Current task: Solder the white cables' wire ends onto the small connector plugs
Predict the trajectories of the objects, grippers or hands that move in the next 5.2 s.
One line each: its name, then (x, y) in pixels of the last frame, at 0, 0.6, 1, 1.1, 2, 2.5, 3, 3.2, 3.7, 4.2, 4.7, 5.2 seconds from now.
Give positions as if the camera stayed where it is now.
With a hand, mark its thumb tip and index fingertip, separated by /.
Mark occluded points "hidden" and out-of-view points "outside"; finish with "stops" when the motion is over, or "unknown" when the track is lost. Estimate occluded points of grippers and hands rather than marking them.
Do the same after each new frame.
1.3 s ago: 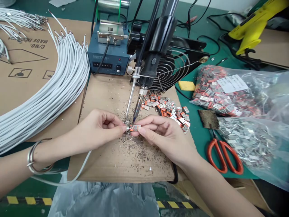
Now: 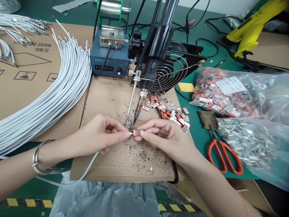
white cable: (92, 162) (97, 163) (99, 163) (100, 163) (94, 162) (95, 162) (110, 154) (81, 178) (85, 161) (86, 161) stops
orange and silver USB plug: (138, 133) (123, 147) (114, 157) (111, 160) (106, 157) (106, 157) (121, 152) (131, 145) (135, 129) stops
brown cleaning sponge: (208, 120) (223, 108) (228, 104) (211, 105) (143, 137) (144, 131) (214, 113) (207, 110) stops
right hand: (138, 134)/(138, 131) (196, 116)/(199, 120) (215, 105)/(223, 106) (208, 102)/(208, 99) (143, 136)/(139, 134) (146, 133)/(142, 131) (184, 137)/(170, 128) (139, 150)/(137, 139) (134, 131)/(135, 129) (137, 130)/(139, 129) stops

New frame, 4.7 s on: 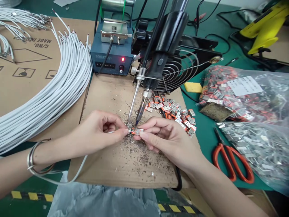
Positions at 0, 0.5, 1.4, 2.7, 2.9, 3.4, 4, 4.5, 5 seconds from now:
white cable: (83, 165) (84, 165) (83, 165) (85, 172) (93, 172) (100, 173) (81, 177) (81, 171) (79, 171)
orange and silver USB plug: (138, 131) (138, 133) (137, 131) (138, 137) (138, 136) (137, 138) (136, 139) (134, 133) (137, 131)
left hand: (127, 131)/(126, 138) (130, 133)/(130, 140) (127, 132)/(128, 139) (130, 140)/(130, 147) (132, 146)/(130, 151) (133, 154)/(130, 156) (128, 141)/(126, 147) (125, 135)/(124, 141) (128, 131)/(129, 137)
right hand: (138, 133)/(139, 131) (139, 135)/(140, 132) (138, 133)/(137, 131) (138, 138)/(138, 135) (138, 136)/(136, 134) (139, 138)/(135, 135) (136, 143)/(138, 139) (133, 135)/(135, 133) (136, 133)/(136, 130)

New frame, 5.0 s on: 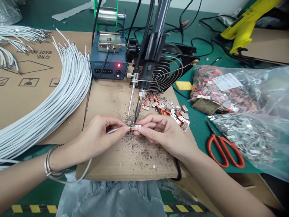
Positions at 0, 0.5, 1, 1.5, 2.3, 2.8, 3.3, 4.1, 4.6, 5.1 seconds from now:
right hand: (136, 129)/(137, 127) (137, 129)/(138, 127) (138, 129)/(139, 127) (137, 129)/(138, 127) (138, 129)/(138, 126) (138, 130)/(139, 128) (137, 135)/(138, 128) (137, 133)/(138, 129) (136, 130)/(136, 128) (137, 130)/(135, 127)

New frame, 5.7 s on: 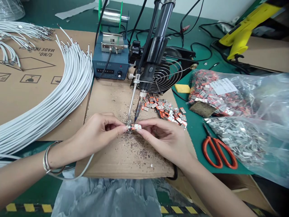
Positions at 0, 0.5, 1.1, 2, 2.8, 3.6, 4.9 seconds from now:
white cable: (89, 163) (89, 163) (76, 195) (89, 171) (93, 162) (80, 196) (92, 164)
orange and silver USB plug: (137, 127) (137, 127) (149, 158) (137, 136) (137, 127) (136, 155) (137, 129)
left hand: (127, 129)/(129, 131) (127, 129)/(128, 131) (131, 145)/(128, 154) (123, 139)/(124, 144) (125, 130)/(127, 133) (128, 154)/(122, 163) (127, 132)/(128, 135)
right hand: (138, 130)/(135, 126) (138, 129)/(135, 125) (134, 140)/(130, 132) (136, 140)/(137, 136) (136, 129)/(137, 126) (142, 156)/(136, 156) (136, 131)/(136, 127)

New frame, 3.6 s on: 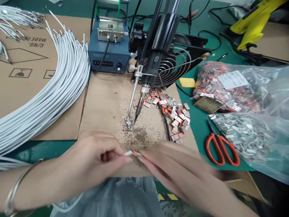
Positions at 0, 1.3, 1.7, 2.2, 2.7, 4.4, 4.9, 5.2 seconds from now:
white cable: (78, 200) (90, 165) (91, 164) (83, 181) (108, 157) (81, 179) (90, 163) (91, 161)
orange and silver USB plug: (137, 154) (137, 127) (138, 125) (139, 152) (137, 160) (135, 143) (137, 129) (137, 125)
brown cleaning sponge: (208, 105) (208, 105) (208, 105) (208, 105) (213, 101) hidden (202, 107) (202, 107)
left hand: (128, 154)/(122, 163) (127, 130)/(128, 133) (127, 128)/(131, 131) (128, 150)/(128, 158) (127, 157)/(124, 168) (123, 143)/(125, 150) (126, 132)/(127, 135) (128, 130)/(129, 133)
right hand: (143, 155)/(136, 156) (137, 130)/(137, 126) (138, 128)/(138, 123) (179, 116)/(172, 113) (208, 104)/(217, 94) (194, 128)/(191, 117) (134, 134)/(136, 127) (134, 131)/(137, 125)

